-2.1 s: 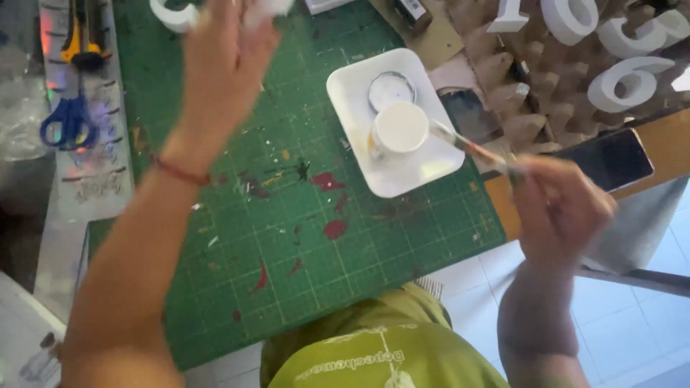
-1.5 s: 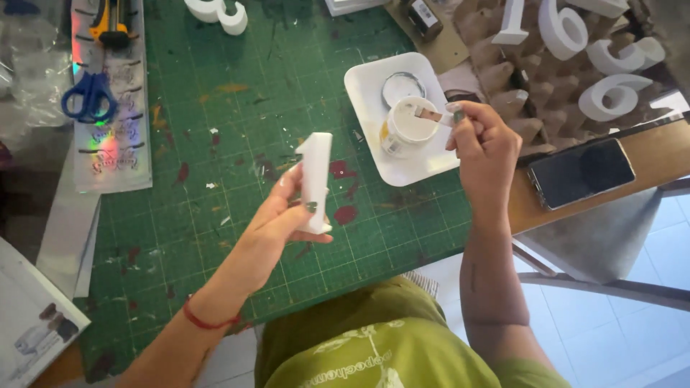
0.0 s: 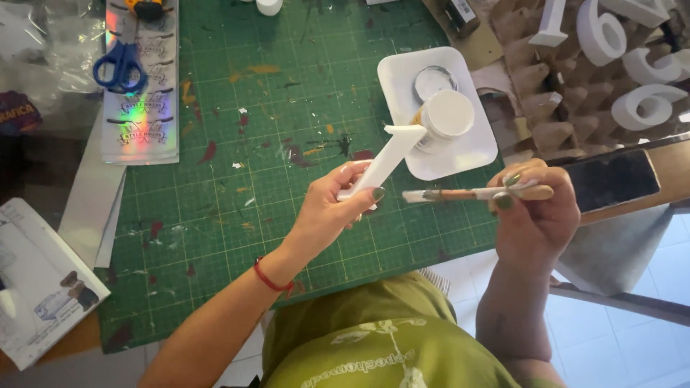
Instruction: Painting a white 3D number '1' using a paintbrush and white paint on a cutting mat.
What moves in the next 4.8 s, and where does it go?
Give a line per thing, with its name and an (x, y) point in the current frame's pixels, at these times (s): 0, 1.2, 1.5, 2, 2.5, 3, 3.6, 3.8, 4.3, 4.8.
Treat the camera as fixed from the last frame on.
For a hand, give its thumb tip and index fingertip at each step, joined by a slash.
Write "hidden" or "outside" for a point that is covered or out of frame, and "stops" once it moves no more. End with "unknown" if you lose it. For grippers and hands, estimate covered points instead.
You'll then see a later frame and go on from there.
white 3D number 1: (382, 164) (387, 171) (386, 169) (392, 177) (392, 178) (378, 163) (377, 159) (376, 159) (377, 161) (376, 165)
wooden-handled paintbrush: (477, 194) (510, 157) (526, 163) (534, 161) (512, 167) (505, 115) (511, 112) (511, 113) (504, 115) (480, 135)
right hand: (498, 191)/(516, 186) (540, 159)/(556, 161) (556, 161)/(584, 163) (576, 151)/(592, 154) (546, 160)/(557, 153) (527, 112)/(547, 107) (533, 108)/(553, 102) (529, 116)/(548, 104) (528, 110)/(539, 106) (508, 127)/(523, 119)

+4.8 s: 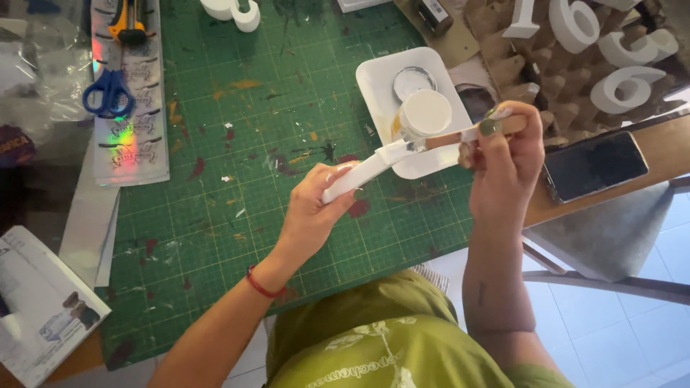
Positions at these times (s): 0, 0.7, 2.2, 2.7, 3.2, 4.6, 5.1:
white 3D number 1: (363, 172) (366, 175) (347, 165) stops
wooden-handled paintbrush: (459, 136) (470, 130) (378, 185) (385, 181) (390, 184) (441, 141) (450, 149)
left hand: (356, 194)/(357, 168) (357, 195)/(359, 168) (344, 185)/(335, 166) (342, 183)/(330, 162) (340, 183)/(332, 163) (338, 186)/(330, 170) (337, 184)/(325, 163)
right hand: (485, 126)/(498, 118) (498, 128)/(511, 111) (390, 199)/(377, 203) (402, 197)/(386, 199) (412, 199)/(394, 202) (467, 139)/(466, 138) (488, 154)/(488, 154)

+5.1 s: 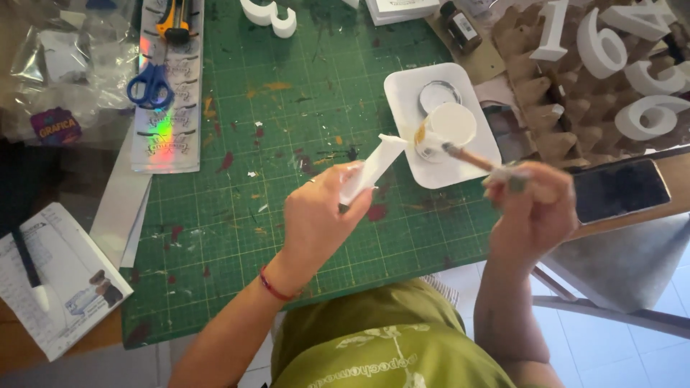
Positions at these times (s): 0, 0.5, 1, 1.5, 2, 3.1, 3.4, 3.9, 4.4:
wooden-handled paintbrush: (482, 164) (420, 186) (398, 193) (415, 193) (421, 184) (409, 178) (412, 174) (422, 187) (410, 186)
right hand: (520, 171)/(520, 171) (440, 198)/(423, 199) (409, 206)/(394, 205) (433, 209)/(420, 204) (444, 202)/(427, 201) (424, 191)/(413, 190) (427, 188)/(418, 185) (437, 197)/(429, 193) (423, 200)/(412, 195)

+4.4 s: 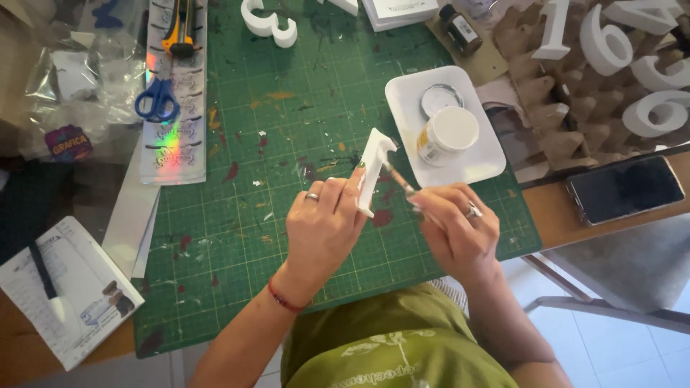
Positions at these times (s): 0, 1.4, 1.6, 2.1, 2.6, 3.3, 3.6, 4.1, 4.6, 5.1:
white 3D number 1: (372, 171) (372, 167) (374, 166) (374, 165) (372, 166) (376, 160) (380, 162) stops
wooden-handled paintbrush: (411, 192) (438, 166) (425, 182) (493, 134) (490, 132) (465, 172) (416, 199) (405, 215) (432, 210) (439, 203)
left hand: (359, 195)/(357, 173) (359, 193)/(358, 161) (360, 194)/(361, 163) (364, 194)/(360, 162) (364, 195)/(362, 162) (363, 198)/(358, 163) (369, 197)/(361, 170) (373, 193)/(361, 178) (376, 192)/(362, 177) (379, 189)/(363, 178)
right hand: (424, 205)/(413, 201) (465, 159)/(460, 160) (448, 173)/(444, 172) (508, 136)/(504, 129) (509, 129)/(502, 127) (506, 180)/(502, 178) (433, 215)/(420, 209) (425, 229)/(409, 226) (462, 222)/(442, 222) (465, 214)/(450, 212)

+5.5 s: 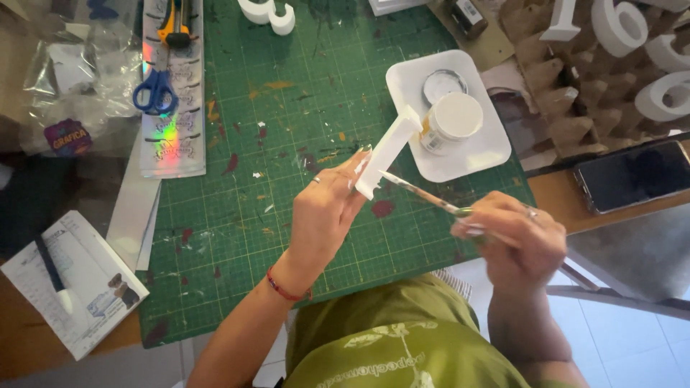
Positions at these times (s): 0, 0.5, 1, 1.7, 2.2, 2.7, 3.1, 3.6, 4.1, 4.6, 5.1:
wooden-handled paintbrush: (442, 204) (444, 184) (416, 218) (416, 217) (415, 219) (417, 211) (421, 211) (434, 169) (432, 172) (433, 173) (441, 181)
left hand: (371, 185)/(367, 163) (365, 186)/(365, 157) (363, 184)/(360, 158) (364, 184)/(357, 162) (364, 185)/(357, 166) (363, 187)/(359, 168) (367, 187)/(361, 169) (370, 189)/(365, 175) (373, 188)/(367, 180) (373, 188)/(367, 170) (368, 182)/(372, 177)
right hand: (474, 223)/(462, 224) (472, 183)/(479, 180) (431, 233)/(425, 235) (428, 235)/(426, 234) (429, 235)/(424, 235) (428, 224)/(423, 222) (430, 223)/(430, 225) (458, 162)/(466, 160) (457, 169)/(464, 163) (456, 171)/(461, 165) (456, 182)/(461, 187)

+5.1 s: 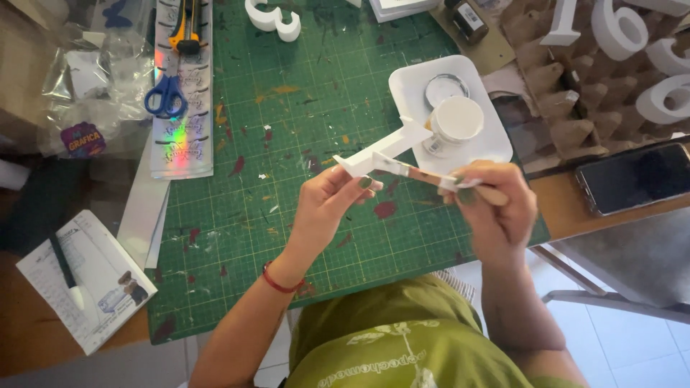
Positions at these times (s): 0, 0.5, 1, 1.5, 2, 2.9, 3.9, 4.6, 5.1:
white 3D number 1: (384, 150) (385, 152) (383, 148) (372, 146) (357, 174) (358, 188) (385, 195) (376, 225) (377, 227)
wooden-handled paintbrush: (440, 180) (447, 164) (437, 167) (481, 164) (485, 171) (510, 146) (532, 158) (523, 233) (511, 218)
left hand: (369, 181)/(373, 176) (360, 177)/(375, 176) (362, 179)/(373, 179) (339, 164)/(366, 177) (333, 208)/(349, 220) (338, 223)/(354, 231) (356, 216)/(373, 230) (345, 226)/(356, 246) (347, 227)/(354, 247)
right hand: (454, 181)/(460, 186) (459, 165)/(469, 168) (450, 166)/(456, 167) (495, 177)/(509, 172) (504, 188)/(507, 180) (531, 148)/(541, 153) (575, 157)/(552, 160) (583, 240)/(542, 228) (543, 220)/(530, 224)

